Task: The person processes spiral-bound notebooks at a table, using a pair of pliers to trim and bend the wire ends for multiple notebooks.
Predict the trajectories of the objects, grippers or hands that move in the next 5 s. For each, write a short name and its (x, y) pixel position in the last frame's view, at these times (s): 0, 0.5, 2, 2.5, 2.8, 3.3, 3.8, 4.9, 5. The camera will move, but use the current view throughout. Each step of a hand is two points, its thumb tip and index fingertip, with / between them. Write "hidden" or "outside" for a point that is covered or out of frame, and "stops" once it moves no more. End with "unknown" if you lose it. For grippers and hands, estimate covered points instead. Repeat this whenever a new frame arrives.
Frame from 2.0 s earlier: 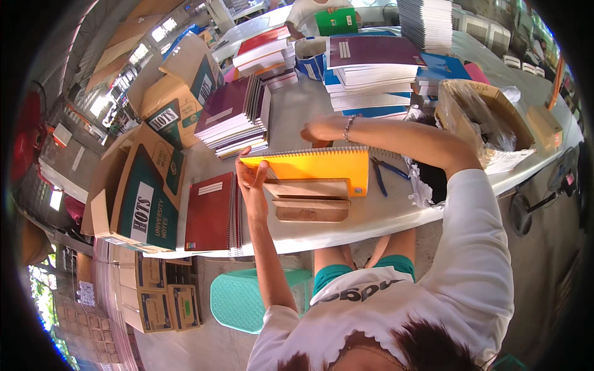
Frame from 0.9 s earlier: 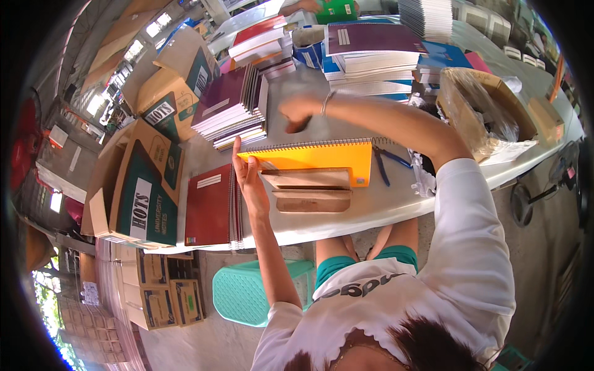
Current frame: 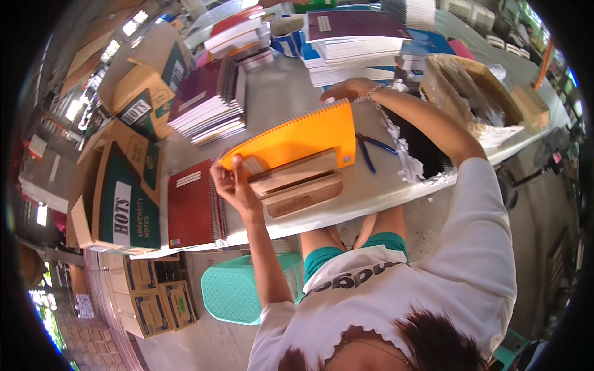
orange spiral notebook: (295, 142) (313, 143) (309, 151) (312, 153) (314, 153) (318, 150) (297, 157) (188, 206) (188, 206)
purple notebook: (355, 25) (355, 25) (355, 25) (355, 25) (355, 25) (355, 25) (355, 25) (366, 26) (369, 18)
slotted wooden stand: (297, 184) (314, 186) (305, 189) (306, 188) (305, 187) (305, 187) (301, 195) (310, 186) (310, 186)
black rubber pad: (336, 98) (329, 119) stops
blue-handled pliers: (368, 147) (368, 147) (374, 154) (268, 200) (259, 201) (258, 212) (360, 150) (361, 143) (361, 143)
left hand: (236, 157)/(233, 153) (252, 172)/(249, 171) (261, 171)/(254, 166) (262, 179)/(260, 168) (258, 186)/(260, 169) (260, 184)/(259, 171) (243, 181)/(240, 174) (172, 235)/(159, 231) (182, 230)/(169, 225)
right hand: (327, 114)/(324, 108) (332, 71)/(331, 68) (373, 170)/(391, 142) (287, 225)/(279, 178) (281, 223)/(276, 178) (287, 202)/(273, 226) (370, 151)/(378, 132) (400, 26)/(405, 30) (402, 15)/(407, 16)

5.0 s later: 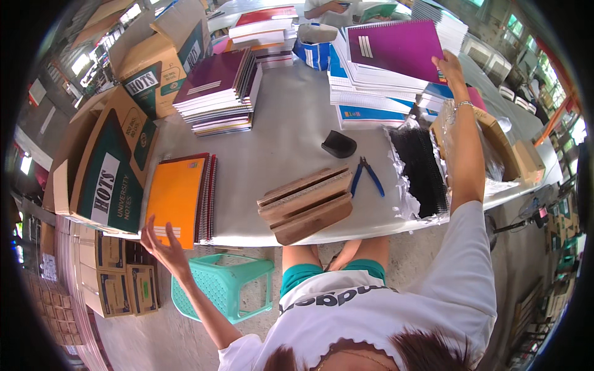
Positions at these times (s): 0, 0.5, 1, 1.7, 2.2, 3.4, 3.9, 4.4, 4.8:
purple notebook: (395, 49) (398, 99) (347, 153) (288, 172) (292, 172) (274, 191) (272, 203) (274, 191) (273, 170)
slotted wooden stand: (307, 204) (307, 204) (307, 204) (287, 206) (280, 205) stops
black spiral wire coil: hidden hidden hidden hidden (410, 148) (375, 180) (369, 216) (369, 205) (376, 168)
left hand: (166, 223)/(154, 215) (244, 215)/(238, 205) (253, 222)/(240, 209) (240, 183)/(220, 162) (216, 150)/(199, 137) (345, 191)/(336, 188) (341, 224)/(336, 215) (344, 205)/(335, 195) (354, 169)/(339, 152)
right hand: (428, 54)/(432, 56) (426, 129)/(431, 117) (388, 150)/(388, 138) (396, 140)/(400, 130) (402, 131)/(400, 127) (366, 185)/(361, 176) (365, 220)/(355, 212) (372, 208)/(357, 201) (364, 169)/(358, 157)

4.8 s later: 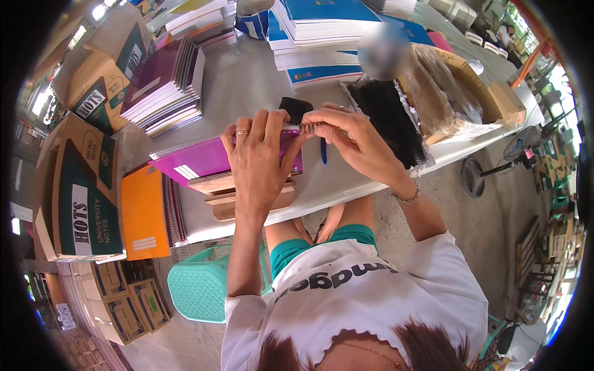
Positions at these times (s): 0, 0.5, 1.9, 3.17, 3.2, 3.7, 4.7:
purple notebook: (223, 156) (223, 154) (224, 154) (220, 162) (219, 162) (231, 157) (234, 151)
black rubber pad: (296, 109) (296, 109) (296, 109) (289, 111) (287, 112) (293, 111) (320, 115)
black spiral wire coil: (329, 129) (331, 121) (330, 121) (338, 153) (335, 153) (346, 148) (349, 135)
left hand: (305, 134)/(284, 119) (309, 132)/(286, 103) (304, 126)/(284, 107) (287, 171)/(267, 159) (285, 172)/(266, 160) (297, 156)/(267, 147) (303, 147)/(268, 137)
right hand: (316, 133)/(306, 120) (314, 124)/(304, 115) (316, 123)/(310, 111) (284, 112)/(296, 99) (279, 114)/(293, 101) (289, 122)/(279, 104) (312, 131)/(311, 123)

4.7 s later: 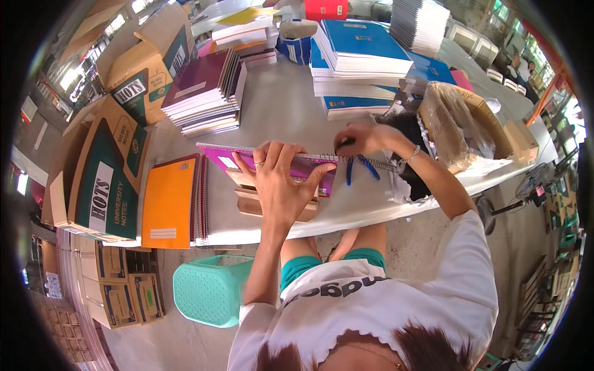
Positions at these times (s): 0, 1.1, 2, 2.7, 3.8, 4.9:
black rubber pad: (347, 142) (318, 133) (316, 105) (317, 135) (320, 134) (284, 134)
black spiral wire coil: (371, 162) (354, 152) (320, 146) (323, 149) (318, 141) (310, 148)
left hand: (332, 167)/(303, 155) (313, 160)/(282, 149) (291, 158)/(257, 146) (296, 156)/(262, 142) (276, 155)/(245, 139) (264, 158)/(235, 144)
right hand: (339, 156)/(338, 149) (323, 128)/(306, 132) (307, 90)/(298, 110) (301, 146)/(300, 143) (304, 154)/(297, 146) (270, 130)/(267, 133)

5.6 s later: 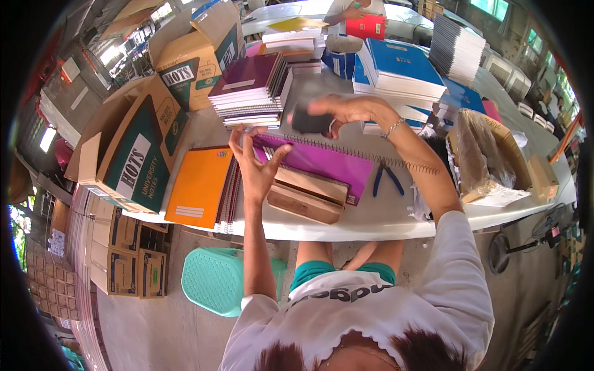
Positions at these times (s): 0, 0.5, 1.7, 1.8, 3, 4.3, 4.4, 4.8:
purple notebook: (314, 164) (313, 164) (316, 160) (314, 162) (323, 157) (331, 157) stops
black rubber pad: (312, 120) (325, 127) (314, 115) (318, 122) (324, 116) (333, 120) stops
blue-handled pliers: (385, 175) (385, 175) (385, 175) (385, 175) (385, 175) (305, 190) (303, 190) (302, 198)
black spiral wire coil: (347, 152) (327, 147) (331, 139) (334, 141) (326, 137) (332, 146) stops
left hand: (286, 146)/(262, 130) (276, 137)/(261, 118) (271, 134)/(261, 116) (273, 135)/(262, 116) (275, 133)/(265, 116) (285, 176)/(283, 164) (283, 177)/(283, 165) (281, 182)/(282, 167)
right hand: (307, 108)/(311, 130) (300, 135)/(319, 133) (288, 117)/(289, 115) (294, 130)/(297, 122) (301, 130)/(307, 126) (309, 202)/(314, 174) (306, 201)/(311, 174) (292, 212)/(307, 202)

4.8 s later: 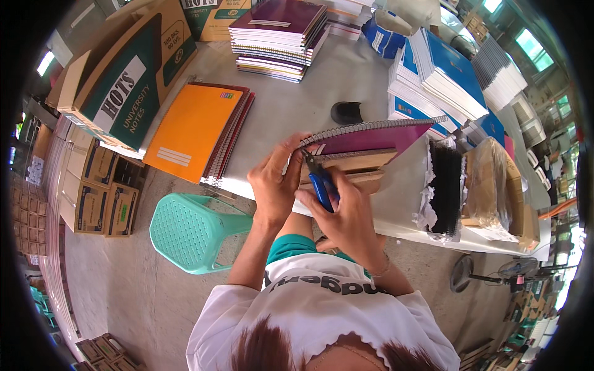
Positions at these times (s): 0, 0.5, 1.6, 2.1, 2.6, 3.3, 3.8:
purple notebook: (368, 141) (362, 143) (199, 121) (192, 128) (189, 141) stops
slotted wooden stand: (348, 173) (346, 176) (375, 129) stops
blue-handled pliers: (318, 178) (301, 202) (378, 162) (389, 166) (276, 181) (227, 180) (223, 179)
black spiral wire coil: (369, 125) (364, 132) (231, 137) (228, 137) (215, 146) stops
left hand: (294, 150)/(300, 133) (301, 152)/(300, 137) (234, 130)/(222, 112) (223, 128)/(213, 111) (190, 188)/(187, 179) (204, 190)/(199, 182) (203, 190)/(200, 181)
right hand: (301, 192)/(319, 182) (295, 205)/(303, 185) (366, 167)/(381, 148) (383, 166)/(379, 152) (269, 202)/(275, 175) (232, 190)/(230, 167) (224, 190)/(225, 168)

